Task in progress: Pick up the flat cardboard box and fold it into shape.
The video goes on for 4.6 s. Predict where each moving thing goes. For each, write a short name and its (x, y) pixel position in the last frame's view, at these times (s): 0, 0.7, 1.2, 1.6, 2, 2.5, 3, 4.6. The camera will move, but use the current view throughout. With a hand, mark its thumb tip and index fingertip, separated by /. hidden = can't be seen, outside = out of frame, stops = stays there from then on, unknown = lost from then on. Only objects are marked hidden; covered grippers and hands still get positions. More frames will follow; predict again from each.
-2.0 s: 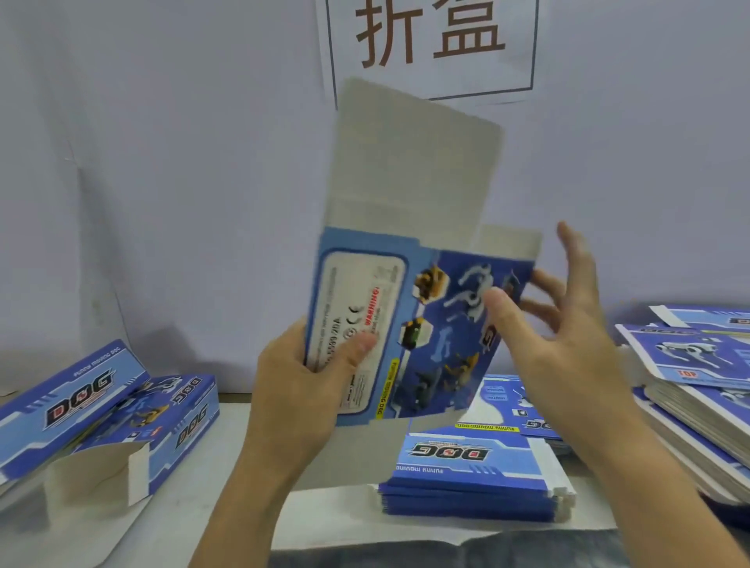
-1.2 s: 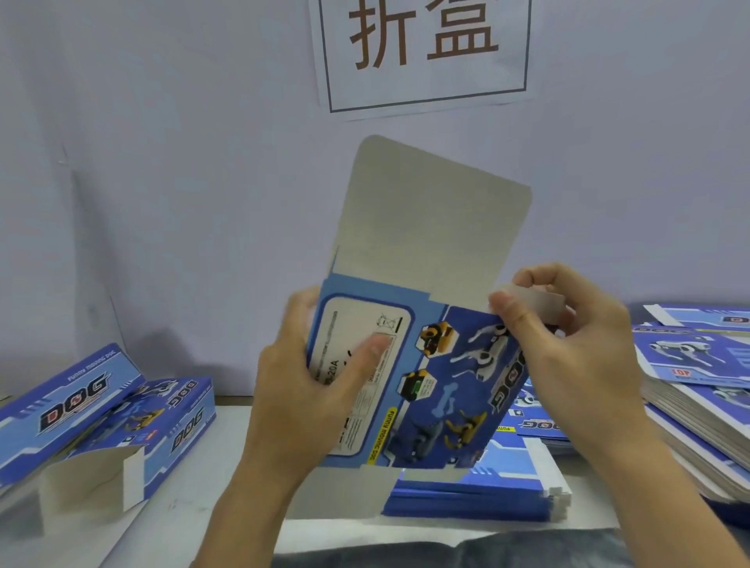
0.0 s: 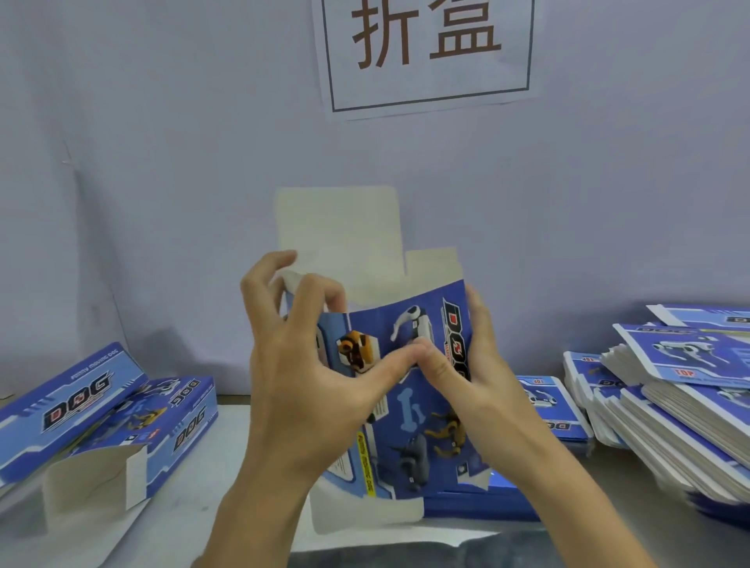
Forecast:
blue robot dog cardboard box: (393, 392) (421, 365) (419, 363) (378, 390) (411, 413) (406, 429) (401, 432) (499, 423)
left hand: (427, 338)/(349, 311) (431, 344)/(387, 302) (413, 331)/(399, 327) (351, 292)/(319, 246) (399, 301)/(357, 259) (328, 305)/(349, 326) (317, 307)/(343, 282) (347, 303)/(355, 294)
right hand: (421, 347)/(453, 270) (450, 329)/(460, 276) (457, 323)/(478, 265) (407, 342)/(449, 271) (442, 308)/(463, 238) (458, 298)/(414, 301) (449, 324)/(433, 284) (552, 285)/(503, 296)

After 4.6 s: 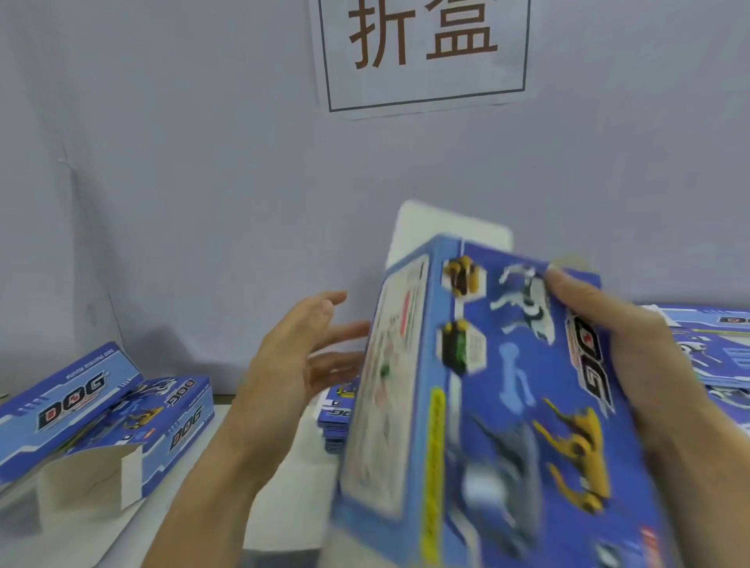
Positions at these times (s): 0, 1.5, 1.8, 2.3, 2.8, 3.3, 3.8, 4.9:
blue robot dog cardboard box: (492, 422) (450, 468) (436, 416) (411, 394) (417, 425) (409, 423) (405, 416) (399, 423)
left hand: (342, 302)/(350, 293) (303, 342)/(298, 334) (314, 283)/(347, 283) (386, 320)/(359, 262) (350, 297)/(343, 321) (321, 290)/(347, 305) (344, 275)/(351, 284) (344, 291)/(365, 316)
right hand: (545, 284)/(497, 296) (406, 371)/(385, 369) (465, 305)/(445, 286) (451, 299)/(447, 263) (456, 301)/(455, 322) (467, 282)/(451, 295) (453, 283)/(440, 275) (451, 313)/(433, 322)

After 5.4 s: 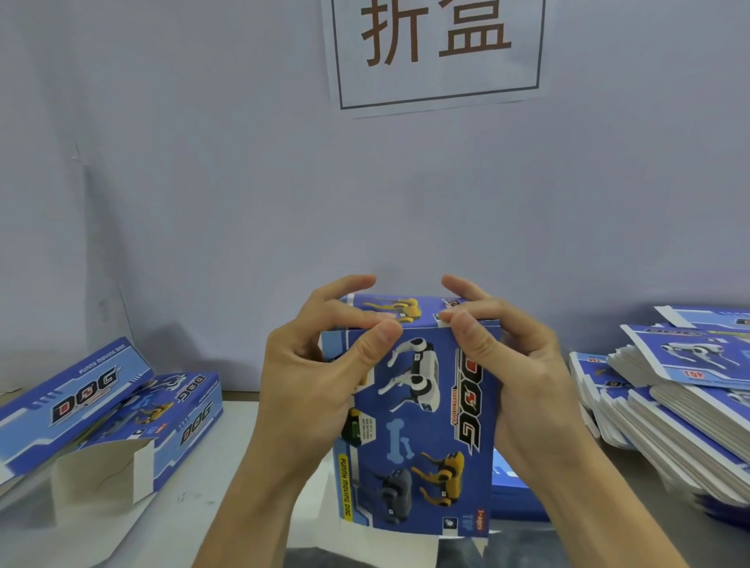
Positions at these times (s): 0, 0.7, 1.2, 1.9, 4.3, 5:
blue robot dog cardboard box: (412, 419) (372, 320) (426, 263) (413, 416) (423, 507) (458, 501)
left hand: (386, 327)/(393, 324) (304, 247)/(266, 261) (364, 295)/(354, 302) (399, 337)/(357, 269) (374, 351)/(394, 353) (387, 341)/(398, 329)
right hand: (460, 318)/(447, 322) (497, 276)/(479, 283) (450, 286)/(476, 280) (445, 323)/(474, 268) (422, 360)/(412, 371) (467, 348)/(470, 330)

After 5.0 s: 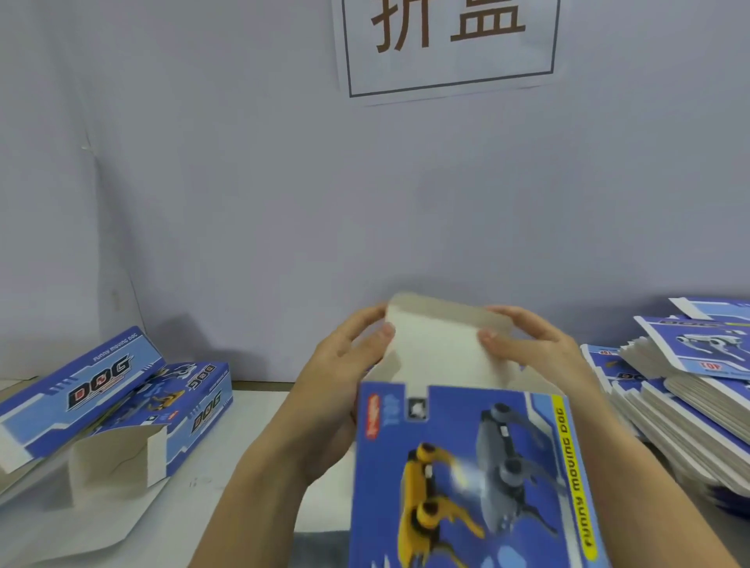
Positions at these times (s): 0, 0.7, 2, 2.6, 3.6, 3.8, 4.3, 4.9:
blue robot dog cardboard box: (471, 486) (233, 215) (28, 362) stops
blue robot dog cardboard box: (460, 418) (460, 418) (441, 327) (445, 318) (415, 358) (414, 368) (415, 369) (421, 373)
left hand: (398, 328)/(409, 317) (202, 279)/(251, 255) (369, 341)/(317, 301) (372, 326)/(383, 309) (477, 358)/(346, 208) (479, 380)/(358, 218) (452, 356)/(341, 231) (379, 327)/(345, 307)
right hand: (478, 337)/(481, 319) (601, 357)/(571, 334) (491, 333)/(471, 338) (509, 284)/(560, 202) (464, 272)/(489, 290) (438, 277)/(458, 296) (444, 294)/(457, 310) (470, 291)/(473, 278)

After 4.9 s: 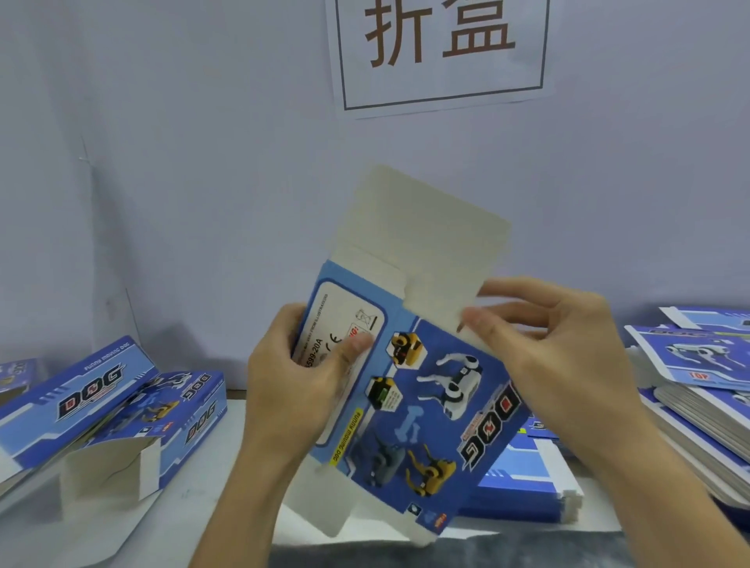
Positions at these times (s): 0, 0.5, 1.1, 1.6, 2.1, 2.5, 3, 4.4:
blue robot dog cardboard box: (410, 386) (417, 366) (425, 364) (430, 390) (439, 387) (405, 393) (430, 412) (429, 415)
left hand: (371, 339)/(338, 318) (373, 341)/(344, 293) (371, 325)/(353, 309) (457, 390)/(407, 291) (424, 360)/(405, 306) (395, 302)/(341, 245) (413, 295)/(386, 298) (369, 302)/(390, 295)
right hand: (460, 303)/(463, 291) (462, 329)/(481, 281) (477, 327)/(498, 293) (448, 321)/(473, 284) (460, 333)/(501, 257) (424, 345)/(491, 247) (480, 293)/(455, 288) (471, 311)/(451, 285)

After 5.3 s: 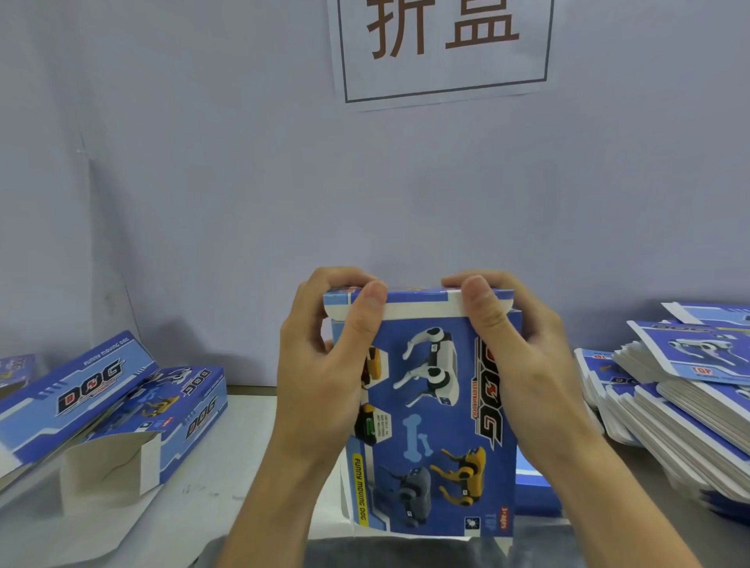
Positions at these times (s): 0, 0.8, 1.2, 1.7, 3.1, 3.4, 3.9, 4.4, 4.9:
blue robot dog cardboard box: (428, 412) (433, 416) (429, 411) (433, 409) (445, 306) (402, 433) (421, 459) (434, 469) (426, 464)
left hand: (381, 283)/(374, 293) (389, 284)/(384, 277) (380, 277)/(384, 269) (431, 324)/(407, 305) (392, 323)/(383, 344) (359, 305)/(330, 289) (345, 317)/(366, 317) (370, 351)/(363, 327) (336, 333)/(370, 347)
right hand: (475, 287)/(449, 292) (475, 293)/(450, 296) (481, 291)/(472, 261) (459, 310)/(456, 305) (500, 314)/(552, 310) (435, 382)/(462, 292) (440, 333)/(418, 309) (456, 341)/(444, 352) (485, 330)/(445, 335)

